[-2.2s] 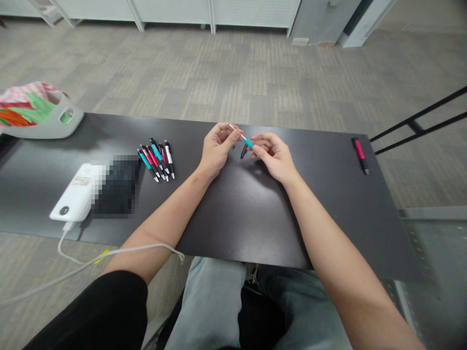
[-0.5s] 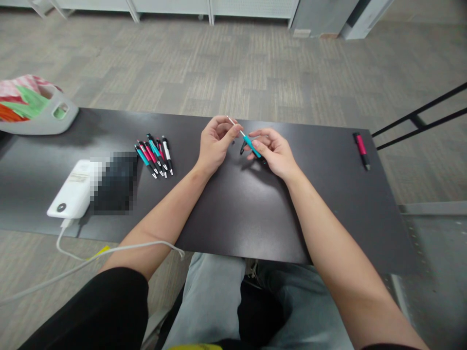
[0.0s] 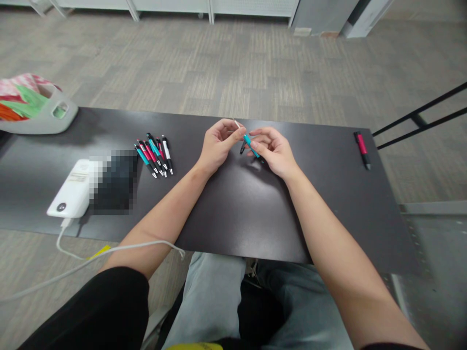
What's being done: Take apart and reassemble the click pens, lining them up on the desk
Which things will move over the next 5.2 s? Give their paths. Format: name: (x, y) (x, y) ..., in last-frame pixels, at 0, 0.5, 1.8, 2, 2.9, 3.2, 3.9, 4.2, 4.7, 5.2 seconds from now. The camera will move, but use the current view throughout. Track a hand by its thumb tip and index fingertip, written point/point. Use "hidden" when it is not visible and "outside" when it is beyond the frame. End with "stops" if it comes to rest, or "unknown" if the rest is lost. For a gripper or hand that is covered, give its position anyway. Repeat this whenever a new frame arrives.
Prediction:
teal click pen: (250, 143) (243, 137) (237, 143) (237, 144) (238, 144) (238, 145) (235, 129) (234, 128) (236, 141) (238, 143)
black pen grip: (242, 149) (242, 149) (242, 149) (242, 149) (242, 149) (242, 149) (242, 149) (243, 146) (274, 123) (267, 127)
small pen spring: hidden hidden (264, 131) (265, 133) (265, 133) (262, 135) (249, 116) (246, 115) (258, 131) hidden
left hand: (255, 126)/(237, 133) (248, 127)/(241, 127) (245, 142)/(246, 141) (244, 144)/(246, 142) (245, 145)/(247, 143) (246, 145)/(247, 144) (238, 131)/(238, 129) (238, 129)/(235, 127) (244, 141)/(243, 140) (246, 143)/(245, 142)
right hand: (246, 144)/(250, 136) (250, 134)/(254, 134) (259, 132)/(272, 133) (257, 134)/(270, 134) (259, 133)/(271, 131) (257, 136)/(269, 132) (240, 153)/(245, 141) (237, 155)/(240, 141) (272, 118)/(278, 117) (262, 124)/(273, 121)

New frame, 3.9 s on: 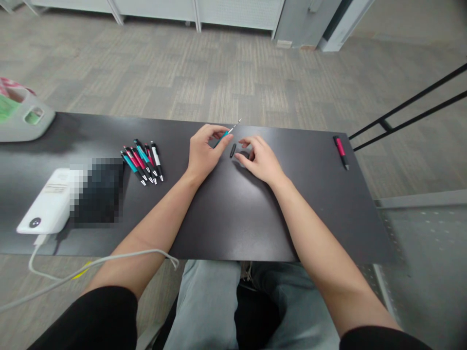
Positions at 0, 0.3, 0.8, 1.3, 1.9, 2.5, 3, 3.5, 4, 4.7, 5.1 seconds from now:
teal click pen: (225, 134) (224, 133) (227, 145) (229, 147) (232, 149) (231, 149) (232, 150) (232, 149) (234, 148) stops
black pen grip: (233, 150) (234, 151) (262, 130) (256, 133) (244, 144) (243, 147) (245, 148) (243, 148) (245, 146) stops
small pen spring: (239, 122) (235, 121) (248, 136) hidden hidden hidden hidden hidden hidden hidden hidden
left hand: (229, 136)/(228, 134) (228, 134)/(225, 132) (235, 146)/(234, 145) (236, 148)/(236, 146) (240, 153)/(236, 148) (240, 152)/(236, 150) (241, 153)/(237, 151) (241, 152)/(236, 151) stops
right hand: (231, 157)/(235, 145) (228, 159)/(231, 146) (260, 124)/(266, 123) (251, 129)/(261, 127) (237, 145)/(249, 141) (244, 140)/(252, 151) (244, 138)/(255, 154) (239, 140)/(253, 154) (243, 138)/(256, 154) stops

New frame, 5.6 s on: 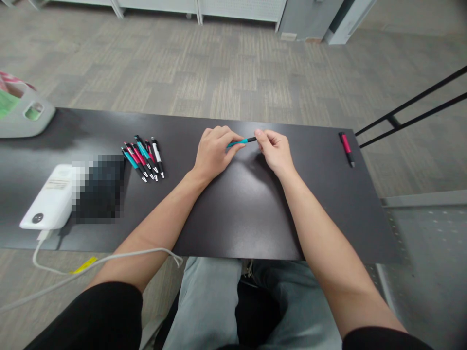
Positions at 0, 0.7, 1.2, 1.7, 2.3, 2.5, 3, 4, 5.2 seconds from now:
teal click pen: (239, 143) (218, 128) (232, 140) (234, 141) (234, 142) (235, 142) (236, 144) (238, 142) (238, 137)
black pen grip: (252, 140) (230, 116) (245, 135) (247, 137) (247, 138) (249, 141) (248, 141) (248, 140) (231, 124)
silver pen tip: hidden hidden (263, 128) (256, 133) (255, 135) (257, 140) hidden hidden (225, 112)
left hand: (239, 143)/(239, 144) (218, 129)/(221, 126) (231, 143)/(234, 142) (233, 144)/(236, 143) (234, 145)/(236, 145) (234, 145)/(237, 145) (237, 147)/(238, 144) (236, 142)/(239, 146) (246, 135)/(233, 135)
right hand: (248, 125)/(262, 147) (227, 153)/(225, 146) (258, 126)/(265, 127) (251, 132)/(260, 131) (248, 130)/(257, 136) (247, 129)/(259, 145) (246, 130)/(262, 149) (244, 129)/(263, 147) (231, 145)/(242, 148)

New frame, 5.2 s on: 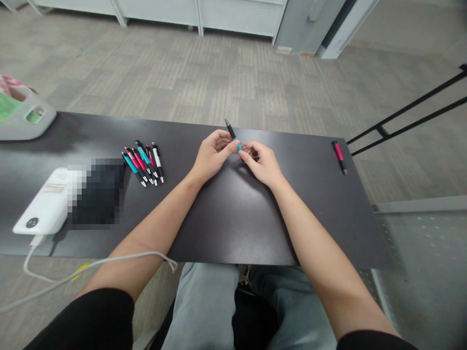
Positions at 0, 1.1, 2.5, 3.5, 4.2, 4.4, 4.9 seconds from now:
teal click pen: (237, 144) (293, 137) (337, 154) stops
black pen grip: (231, 131) hidden hidden (339, 167) stops
left hand: (245, 143)/(232, 142) (223, 128)/(224, 132) (225, 128)/(226, 137) (209, 194)/(215, 190) (143, 152)/(143, 143) (150, 144)/(146, 140) (163, 137)/(153, 131)
right hand: (230, 152)/(240, 154) (286, 140)/(290, 135) (335, 163)/(331, 165) (301, 164)/(294, 161) (258, 198)/(263, 182) (257, 197)/(262, 182) (256, 198)/(258, 182)

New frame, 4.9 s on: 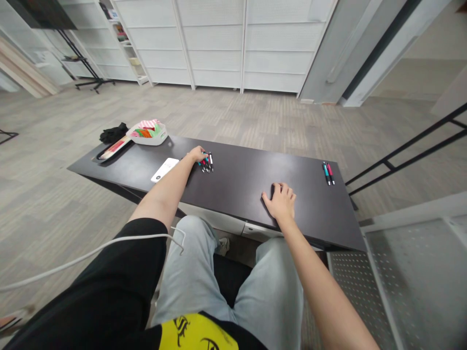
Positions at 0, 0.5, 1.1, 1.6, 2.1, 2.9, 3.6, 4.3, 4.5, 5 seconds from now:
teal click pen: hidden (206, 150) (269, 169) (265, 167) (261, 174) (263, 171) (265, 167) (263, 167) (263, 168) (256, 168)
black pen grip: hidden hidden (277, 170) (264, 163) (258, 168) (257, 166) (261, 162) (259, 164) (258, 164) (253, 162)
left hand: (215, 151)/(210, 147) (211, 151)/(207, 145) (269, 166)/(255, 168) (261, 161)/(260, 159) (259, 157)/(263, 164) (256, 153)/(257, 161) (244, 164)/(246, 162) (240, 175)/(245, 165) (245, 174)/(246, 163) (260, 160)/(259, 164)
right hand: (265, 192)/(268, 185) (265, 192)/(269, 185) (268, 179)/(269, 180) (259, 162)/(262, 172) (255, 166)/(258, 180) (254, 171)/(258, 170) (261, 166)/(263, 169) (258, 167)/(262, 171) (257, 167)/(262, 171) (253, 163)/(250, 176)

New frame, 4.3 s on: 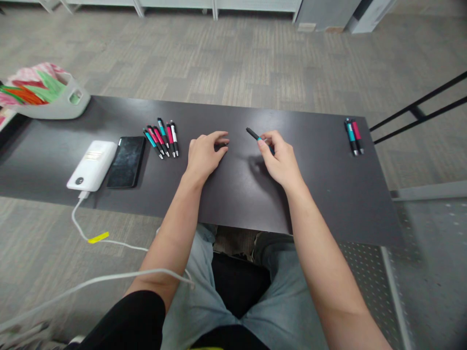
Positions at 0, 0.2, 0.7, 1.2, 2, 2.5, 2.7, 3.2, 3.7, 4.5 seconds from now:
teal click pen: (260, 140) (260, 141) (248, 146) (248, 142) (251, 146) (246, 142) (252, 146) (261, 142) (261, 143) (262, 149)
black pen grip: (252, 133) (251, 134) (240, 133) (238, 131) (237, 132) (237, 130) (232, 128) (223, 129) (231, 146) (231, 148)
left hand: (225, 152)/(229, 135) (231, 150)/(230, 132) (254, 127)/(253, 133) (254, 123)/(244, 131) (252, 122)/(242, 132) (250, 121)/(243, 130) (245, 116)/(238, 126) (232, 123)/(223, 120) (238, 150)/(237, 142) (230, 154)/(235, 137)
right hand: (251, 140)/(257, 143) (249, 139)/(256, 144) (242, 135)/(239, 156) (242, 140)/(242, 150) (236, 145)/(245, 144) (241, 139)/(243, 149) (238, 145)/(246, 143) (247, 138)/(249, 140) (245, 137)/(250, 141) (248, 144)/(249, 147)

